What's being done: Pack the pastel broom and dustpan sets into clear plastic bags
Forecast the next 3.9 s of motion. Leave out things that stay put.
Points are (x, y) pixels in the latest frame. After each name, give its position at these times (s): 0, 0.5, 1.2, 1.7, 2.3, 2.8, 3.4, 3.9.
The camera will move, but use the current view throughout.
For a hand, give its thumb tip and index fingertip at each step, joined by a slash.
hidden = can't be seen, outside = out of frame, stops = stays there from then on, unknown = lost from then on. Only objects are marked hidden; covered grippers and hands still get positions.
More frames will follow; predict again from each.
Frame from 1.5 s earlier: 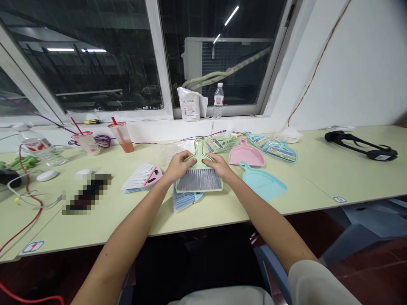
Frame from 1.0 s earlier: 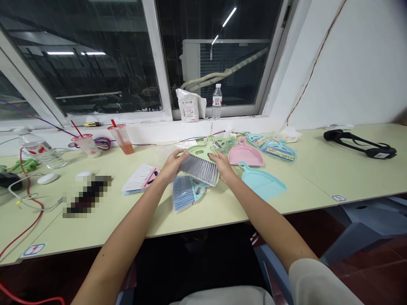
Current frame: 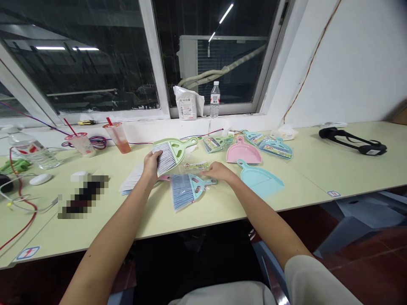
green broom and dustpan set: (170, 154) (196, 158) (206, 154) (206, 155) (208, 154) (207, 155) (204, 160) (203, 160)
yellow-green label card: hidden hidden hidden (185, 164) (187, 158) (181, 147) (199, 160) (198, 159)
left hand: (163, 151)/(162, 150) (180, 149)/(186, 151) (185, 157)/(186, 165) (184, 155)/(184, 164) (180, 154)/(181, 154) (171, 133)/(168, 131) (194, 147)/(192, 143) (191, 144)/(186, 139)
right hand: (201, 175)/(214, 176) (205, 154)/(206, 154) (215, 153)/(215, 151) (215, 153)/(214, 151) (217, 153)/(217, 151) (216, 152)/(217, 150) (210, 155)/(210, 154) (211, 155)/(211, 154)

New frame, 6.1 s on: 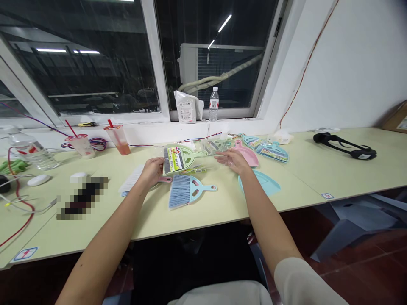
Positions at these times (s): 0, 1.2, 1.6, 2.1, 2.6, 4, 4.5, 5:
green broom and dustpan set: (181, 158) (189, 161) (190, 163) (189, 169) (192, 168) (188, 166) stops
yellow-green label card: (177, 158) (185, 162) (186, 163) (185, 170) (187, 170) (183, 165) stops
clear plastic bag: (215, 154) (203, 164) (202, 164) (202, 170) (203, 169) (194, 167) stops
left hand: (167, 160)/(167, 160) (175, 163)/(175, 164) (177, 165)/(174, 164) (177, 162)/(173, 165) (177, 164)/(176, 165) (179, 162)/(175, 156) (182, 164)/(180, 159) (177, 163)/(178, 157)
right hand: (222, 153)/(228, 153) (210, 157)/(208, 158) (212, 154)/(208, 153) stops

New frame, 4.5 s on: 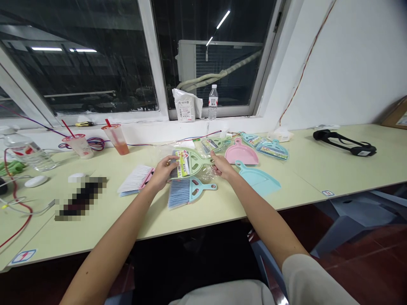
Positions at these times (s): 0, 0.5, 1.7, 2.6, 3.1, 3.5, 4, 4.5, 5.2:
green broom and dustpan set: (188, 164) (187, 166) (191, 158) (180, 164) (186, 173) (190, 175) (194, 175) (193, 177) (196, 172)
yellow-green label card: (183, 164) (183, 166) (188, 158) (177, 159) (185, 167) (189, 169) (192, 169) (192, 172) (194, 167)
clear plastic bag: (193, 166) (193, 167) (190, 159) (179, 165) (186, 174) (190, 176) (194, 175) (193, 178) (196, 173)
left hand: (181, 163)/(179, 158) (176, 162)/(178, 156) (173, 161)/(171, 162) (165, 159)/(169, 158) (174, 159)/(172, 158) (173, 159)/(170, 159) (180, 164)/(176, 158) (178, 165)/(176, 162) (179, 160)/(178, 164)
right hand: (210, 149)/(213, 160) (210, 149)/(213, 160) (213, 147)/(219, 156) (199, 159)/(206, 172) (203, 157)/(202, 158) (205, 161)/(205, 157) (207, 159)/(208, 157) (205, 162)/(205, 156) unknown

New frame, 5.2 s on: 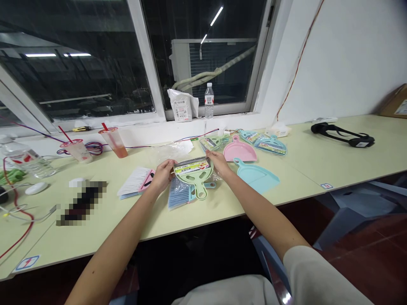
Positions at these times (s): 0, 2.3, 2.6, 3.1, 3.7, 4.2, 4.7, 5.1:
green broom and dustpan set: (194, 172) (202, 170) (202, 170) (197, 171) (197, 171) (196, 176) stops
yellow-green label card: (192, 167) (198, 166) (198, 166) (195, 165) (194, 166) (191, 171) (186, 175) (187, 172)
left hand: (177, 160)/(176, 165) (181, 169)/(183, 168) (181, 169)/(181, 170) (173, 156)/(176, 156) (179, 163)/(179, 163) (182, 165)/(180, 163) stops

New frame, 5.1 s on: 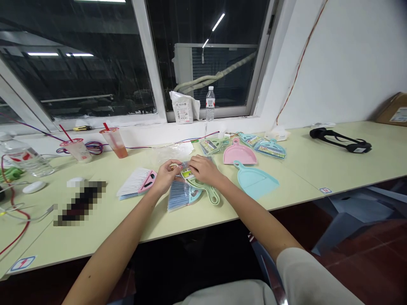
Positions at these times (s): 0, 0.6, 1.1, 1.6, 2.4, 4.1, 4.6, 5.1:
green broom and dustpan set: (199, 179) (198, 170) (195, 165) (189, 155) (191, 154) (212, 144) stops
yellow-green label card: (188, 174) (194, 166) (192, 162) (184, 154) (188, 153) (209, 144) stops
clear plastic bag: (198, 180) (197, 170) (195, 167) (188, 157) (190, 156) (212, 145) stops
left hand: (184, 168)/(182, 164) (181, 164)/(177, 162) (176, 160)/(177, 162) (171, 158)/(171, 158) (178, 163)/(173, 150) (165, 170)/(169, 165) stops
right hand: (190, 167)/(188, 170) (208, 156)/(207, 158) (209, 150)/(207, 152) (199, 168)/(203, 166) (204, 163)/(207, 163) (224, 144)/(221, 140) (224, 144)/(221, 141) (216, 137)/(214, 131)

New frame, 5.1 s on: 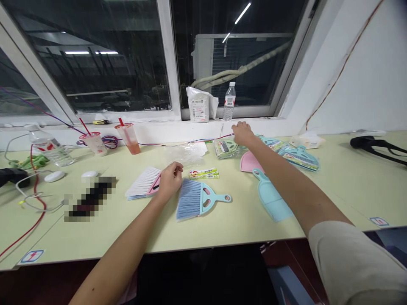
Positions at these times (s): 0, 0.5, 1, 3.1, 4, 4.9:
blue hand broom: (201, 199) (200, 200) (204, 189) (187, 164) hidden (178, 163)
clear plastic bag: (183, 154) (183, 154) (183, 154) hidden (201, 156) (211, 169)
left hand: (178, 171)/(183, 169) (180, 177)/(188, 176) (175, 187)/(182, 184) (182, 168)/(179, 160) unknown
right hand: (235, 139)/(233, 131) (214, 206)/(214, 194) (221, 191)/(219, 187) (247, 170)/(246, 171) (202, 158)/(199, 156) (248, 180)/(234, 173)

